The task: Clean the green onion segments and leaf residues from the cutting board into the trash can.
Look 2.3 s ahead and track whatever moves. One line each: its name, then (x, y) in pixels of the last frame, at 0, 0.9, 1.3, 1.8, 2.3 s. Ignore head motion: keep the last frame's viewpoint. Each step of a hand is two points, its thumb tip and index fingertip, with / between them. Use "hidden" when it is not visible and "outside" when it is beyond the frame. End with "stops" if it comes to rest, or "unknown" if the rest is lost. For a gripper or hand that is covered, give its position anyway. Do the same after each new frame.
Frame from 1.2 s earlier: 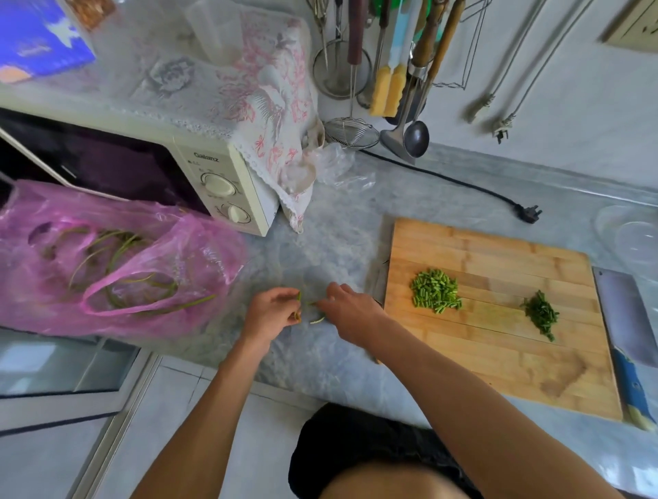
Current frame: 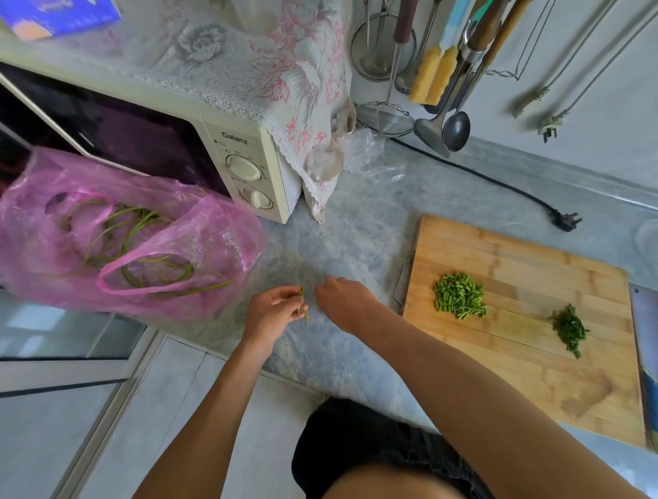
small green onion scraps: (303, 301) (366, 325) (500, 469) outside hidden
thin pale green onion trimmings: hidden (446, 352) outside outside outside
left hand: (300, 301)/(302, 293) (360, 322)/(370, 313) (493, 459)/(510, 463) outside outside
right hand: (332, 299)/(325, 289) (444, 351)/(445, 350) outside outside outside

